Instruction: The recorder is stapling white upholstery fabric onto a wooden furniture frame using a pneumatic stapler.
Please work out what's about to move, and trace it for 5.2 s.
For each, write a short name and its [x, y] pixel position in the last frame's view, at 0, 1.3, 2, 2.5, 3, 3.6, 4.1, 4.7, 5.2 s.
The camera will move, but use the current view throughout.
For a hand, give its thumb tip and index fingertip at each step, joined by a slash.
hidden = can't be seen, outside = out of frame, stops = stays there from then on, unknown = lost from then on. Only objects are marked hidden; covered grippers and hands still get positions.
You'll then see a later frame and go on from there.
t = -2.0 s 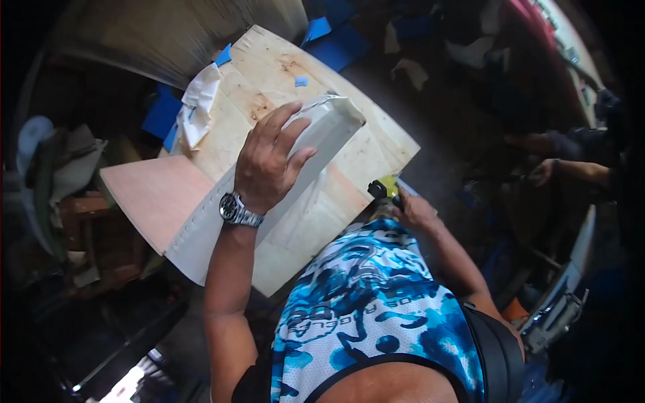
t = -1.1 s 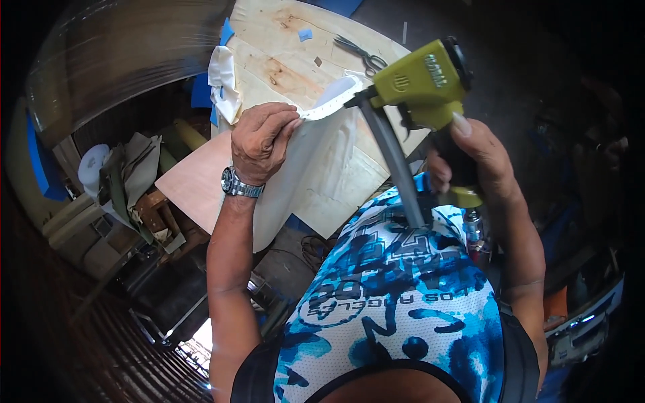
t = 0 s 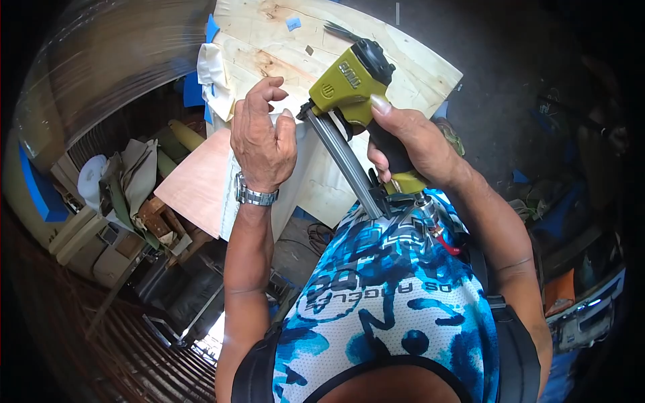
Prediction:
olive-green pneumatic stapler: [365, 113] [380, 120] [385, 119] [376, 120] [395, 120] [383, 115] [378, 113] [375, 102] [445, 87]
wooden furniture frame covered in white fabric: [282, 166] [290, 177] [275, 171] [284, 171] [292, 170] [294, 169] [293, 171] [278, 168] [280, 161]
left hand: [284, 116]/[281, 91] [291, 120]/[285, 106] [281, 142]/[277, 124] [293, 128]/[288, 125] [300, 120]/[298, 113] [296, 116]/[289, 102] [301, 113]/[294, 100] [223, 124]/[244, 99] [263, 115]/[257, 93]
right hand: [376, 97]/[371, 152] [405, 103]/[389, 166] [421, 110]/[410, 176] [406, 115]/[406, 183] [432, 104]/[408, 172] [418, 99]/[408, 175] [413, 100]/[405, 175] [419, 79]/[401, 151] [471, 93]/[459, 127]

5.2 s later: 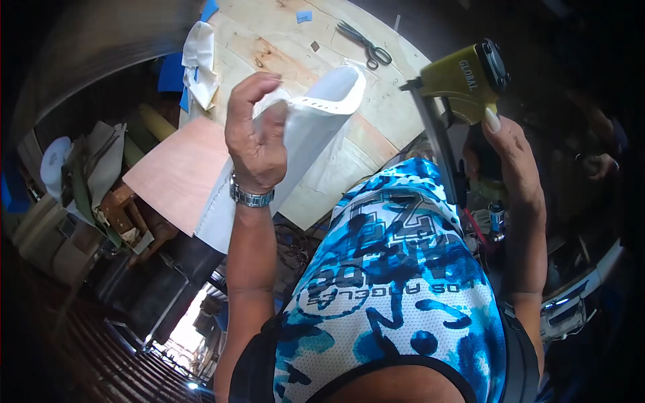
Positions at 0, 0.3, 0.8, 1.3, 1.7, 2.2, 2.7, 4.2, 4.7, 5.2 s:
olive-green pneumatic stapler: [464, 106] [453, 113] [400, 94] [453, 100] [436, 110] [423, 118] [391, 103] [405, 100] stops
wooden furniture frame covered in white fabric: [290, 156] [293, 153] [287, 154] [283, 147] [278, 148] [275, 154] [271, 149] [231, 108] [170, 157] [232, 145]
left hand: [279, 103]/[273, 79] [307, 120]/[298, 104] [274, 94]/[276, 88] [303, 131]/[286, 87] [292, 124]/[277, 91] [284, 118]/[269, 91] [283, 122]/[278, 75] [160, 182]/[159, 179] [177, 246]/[166, 234] [261, 242]/[250, 237]
right hand: [491, 116]/[467, 142] [480, 109]/[447, 130] [412, 81]/[393, 133] [446, 114]/[449, 131] [433, 127]/[439, 141] [427, 138]/[431, 125] [395, 109]/[392, 102] [381, 49]/[377, 52] outside [274, 22]/[260, 26]

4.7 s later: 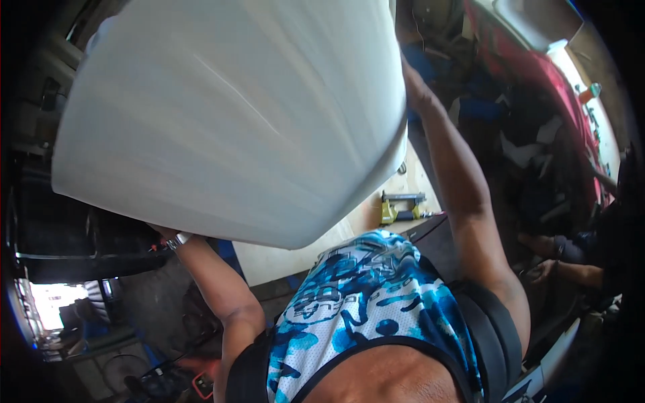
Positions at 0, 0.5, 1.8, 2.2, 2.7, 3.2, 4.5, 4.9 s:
wooden furniture frame covered in white fabric: [247, 116] [273, 158] [308, 163] [316, 159] [305, 173] [322, 168] [336, 170] [336, 166]
left hand: [149, 193]/[145, 177] [214, 258]/[203, 250] [209, 191]/[193, 190] [214, 184]/[210, 183] [219, 182]/[217, 181] [224, 190]/[221, 192] [308, 142]/[305, 141] [308, 137]/[303, 137]
right hand: [396, 46]/[372, 47] [362, 107]/[348, 104] [289, 165]/[292, 133] [382, 87]/[394, 96] [396, 98]/[400, 97] [390, 92]/[389, 100] [392, 111]/[397, 105] [391, 107]/[385, 101]

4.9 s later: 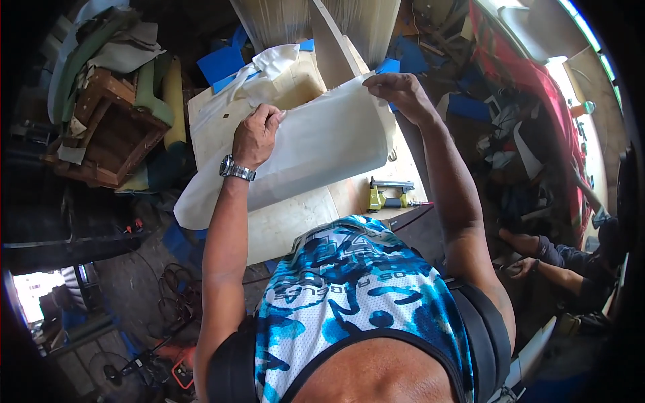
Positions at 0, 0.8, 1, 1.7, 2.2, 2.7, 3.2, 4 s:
wooden furniture frame covered in white fabric: [307, 148] [304, 153] [307, 150] [305, 150] [312, 151] [311, 154] [318, 151] [318, 136]
left hand: [280, 115]/[275, 115] [291, 126]/[287, 121] [300, 114]/[298, 105] [349, 99]/[338, 96] [347, 102]/[340, 101] [345, 90]/[339, 93] [346, 90]/[336, 93] [332, 94]/[320, 97]
right hand: [372, 89]/[366, 83] [366, 92]/[364, 88] [366, 88]/[364, 88] [358, 87]/[359, 86] [359, 89]/[360, 94] [361, 82]/[363, 83] [361, 84]/[360, 89] [339, 91]/[339, 100]

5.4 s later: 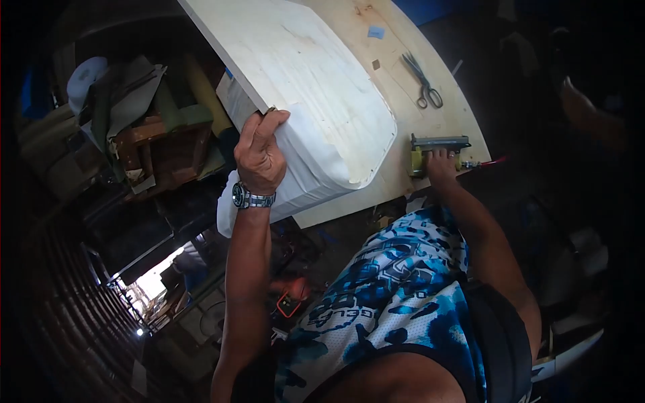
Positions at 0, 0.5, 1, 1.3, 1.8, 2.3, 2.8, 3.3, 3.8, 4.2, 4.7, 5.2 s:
olive-green pneumatic stapler: [433, 156] [423, 126] [353, 91] [345, 96] [367, 107] [366, 118] [445, 97] [470, 180] [434, 174] [422, 171] [412, 171] [448, 143]
wooden furniture frame covered in white fabric: [302, 141] [297, 146] [302, 151] [302, 157] [299, 160] [292, 159] [298, 155] [308, 152] [308, 150] [304, 157] [304, 155] [303, 145]
left hand: [266, 125]/[282, 111] [266, 133]/[282, 116] [270, 143]/[284, 125] [272, 146]/[284, 129] [269, 146]/[282, 130] [264, 132]/[274, 116] [263, 126]/[263, 110] [360, 137]/[348, 124] [359, 117]/[348, 108] [353, 124]/[351, 107] [301, 80]/[313, 66] [288, 81]/[255, 55]
right hand: [433, 164]/[433, 156] [427, 152]/[427, 132] [372, 130]/[358, 93] [364, 131]/[352, 98] [380, 141]/[368, 105] [379, 152]/[364, 115] [436, 136]/[433, 102] [491, 211]/[465, 207] [463, 161]/[432, 159] [450, 160]/[420, 169] [438, 160]/[406, 180] [443, 192]/[443, 168]

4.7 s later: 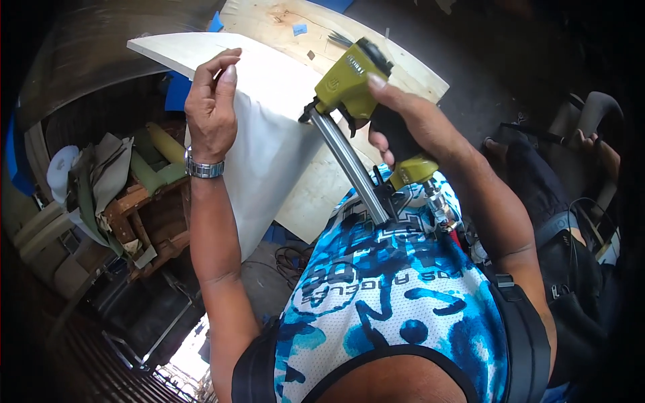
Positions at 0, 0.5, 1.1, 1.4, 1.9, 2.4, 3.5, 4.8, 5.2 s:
olive-green pneumatic stapler: [361, 111] [393, 72] [319, 93] [336, 106] [356, 113] [407, 118] [416, 93] stops
wooden furniture frame covered in white fabric: [260, 141] [261, 140] [254, 158] [254, 165] [255, 164] [239, 187] [243, 158] [300, 100] [281, 121]
left hand: [232, 70]/[240, 56] [228, 83]/[196, 71] [223, 104]/[192, 89] [226, 112]/[195, 97] [224, 111]/[195, 96] [279, 194]/[266, 184] [229, 180]/[234, 175] [264, 183]/[258, 176] [247, 194]/[247, 194]
right hand: [371, 78]/[361, 124] [391, 102]/[388, 95] [317, 116]/[303, 93] [334, 133]/[319, 108] [355, 134]/[343, 113] [414, 136]/[401, 116] [279, 42]/[243, 31] [247, 168]/[244, 162] [222, 151]/[201, 147]

